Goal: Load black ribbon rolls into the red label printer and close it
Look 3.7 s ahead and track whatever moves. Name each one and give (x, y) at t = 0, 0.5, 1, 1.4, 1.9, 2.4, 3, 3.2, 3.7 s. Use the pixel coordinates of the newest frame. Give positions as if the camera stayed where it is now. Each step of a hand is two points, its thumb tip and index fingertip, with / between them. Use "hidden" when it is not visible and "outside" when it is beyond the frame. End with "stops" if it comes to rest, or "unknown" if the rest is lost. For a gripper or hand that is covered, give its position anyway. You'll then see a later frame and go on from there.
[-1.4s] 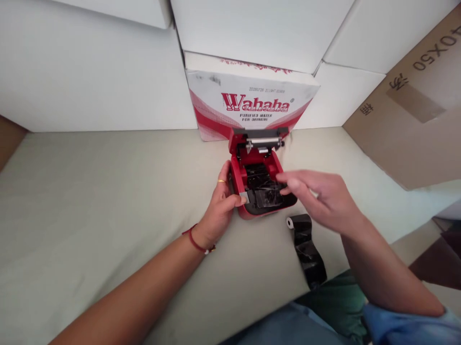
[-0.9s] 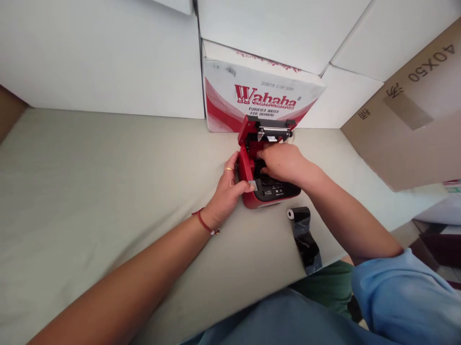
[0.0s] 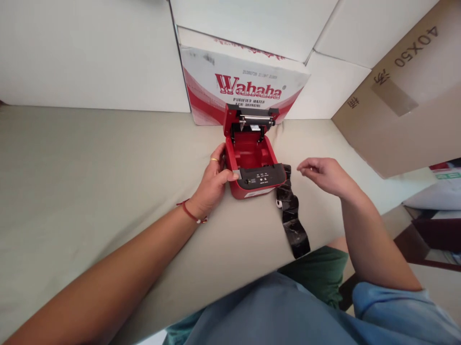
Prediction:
red and black label printer: (254, 159) (254, 159) (251, 158) (247, 150) (250, 152) (252, 154) (250, 160) (250, 160) (249, 165)
black ribbon roll with white core: (292, 223) (290, 224) (277, 184) (252, 163) (253, 165) (253, 165) (258, 174) (259, 172) (301, 207)
left hand: (237, 175)/(232, 141) (237, 175)/(231, 142) (237, 173)/(226, 141) (250, 193)/(258, 166) (260, 202)/(279, 185) (258, 199)/(273, 188) (258, 196)/(271, 190) (254, 197)/(274, 185) (231, 165)/(245, 161)
right hand: (300, 171)/(294, 172) (290, 207)/(286, 200) (290, 171)/(279, 164) (257, 149)/(251, 148) (248, 155)/(242, 151) (271, 98)/(263, 92) (282, 157)/(262, 158) stops

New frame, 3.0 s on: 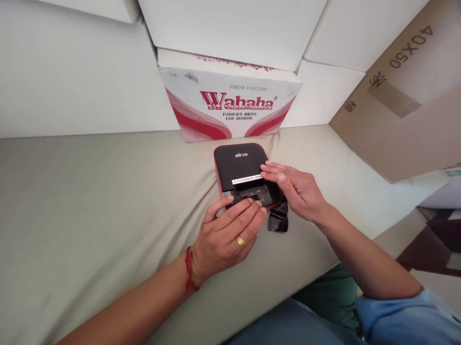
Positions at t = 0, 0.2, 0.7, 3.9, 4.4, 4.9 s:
black ribbon roll with white core: (278, 218) (278, 218) (278, 218) (269, 193) (252, 182) (242, 186)
black ribbon roll with white core: (252, 194) (253, 192) (302, 232) stops
left hand: (252, 221)/(267, 213) (248, 221)/(268, 209) (220, 187)/(237, 181) unknown
right hand: (276, 176)/(255, 175) (274, 180)/(255, 176) (277, 180)/(256, 178) (274, 177)/(258, 173) (246, 168)/(237, 163) (266, 220)/(247, 208)

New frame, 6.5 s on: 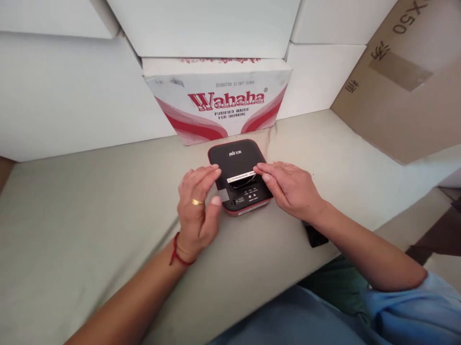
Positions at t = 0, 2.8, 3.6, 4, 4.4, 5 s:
black ribbon roll with white core: (316, 236) (310, 210) (273, 189) (251, 176) (253, 179) (238, 183)
left hand: (219, 197)/(228, 173) (228, 188)/(215, 154) unknown
right hand: (263, 175)/(251, 168) (302, 186)/(296, 183) (283, 178)/(271, 172) (244, 160)/(238, 156) (240, 164)/(234, 156) (261, 221)/(241, 201)

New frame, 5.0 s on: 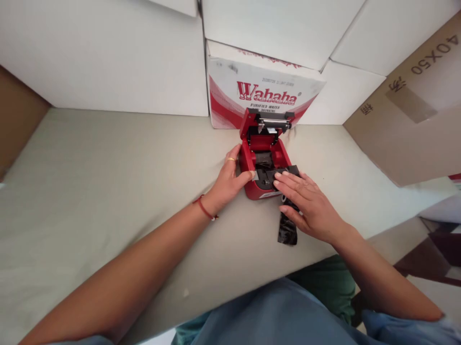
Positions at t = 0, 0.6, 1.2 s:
black ribbon roll with white core: (265, 170) (272, 164) (274, 167)
right hand: (281, 206)/(269, 184) (282, 204)/(279, 167) (279, 120)/(268, 109)

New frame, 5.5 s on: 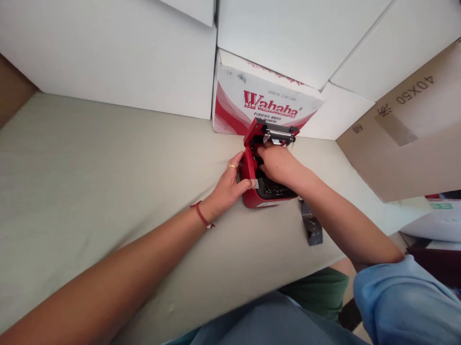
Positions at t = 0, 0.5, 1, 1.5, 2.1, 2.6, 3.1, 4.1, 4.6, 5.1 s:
black ribbon roll with white core: (269, 179) (266, 178) (267, 176) (271, 176) (273, 182) (277, 186) (277, 186) (270, 177) (268, 178) (306, 208)
left hand: (251, 182)/(247, 150) (252, 181)/(247, 149) (251, 179)/(245, 149) (266, 205)/(292, 196) (269, 201)/(283, 197) (261, 194)/(275, 177) (253, 181)/(236, 144) (255, 180)/(243, 151) (253, 181)/(245, 152) unknown
right hand: (261, 163)/(256, 159) (271, 178)/(260, 170) (276, 213)/(266, 185) (308, 167)/(312, 138) (285, 164)/(272, 157) (283, 176)/(269, 172) (285, 208)/(274, 194) (282, 168)/(273, 171) (267, 172)/(261, 167) (309, 195)/(300, 196)

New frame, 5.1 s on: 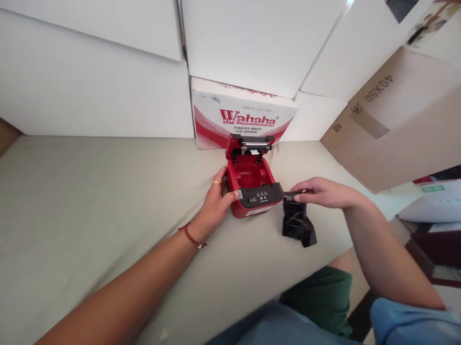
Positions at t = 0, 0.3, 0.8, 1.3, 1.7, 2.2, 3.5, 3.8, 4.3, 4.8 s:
black ribbon roll with white core: (293, 211) (284, 220) (284, 220) (284, 220) (284, 220) (284, 220) (284, 220) (284, 220) (284, 220) hidden
black ribbon roll with white core: (308, 234) (308, 234) (308, 224) (256, 190) (254, 190) (240, 188) (256, 185) (255, 190) (258, 197) (258, 197)
right hand: (293, 198)/(287, 199) (296, 189)/(288, 185) (313, 209)/(303, 205) (258, 173)/(252, 173) (252, 173)/(247, 169) (261, 191)/(253, 186) (262, 124)/(251, 134) (266, 165)/(255, 162) (268, 191)/(254, 179) (268, 211)/(257, 198)

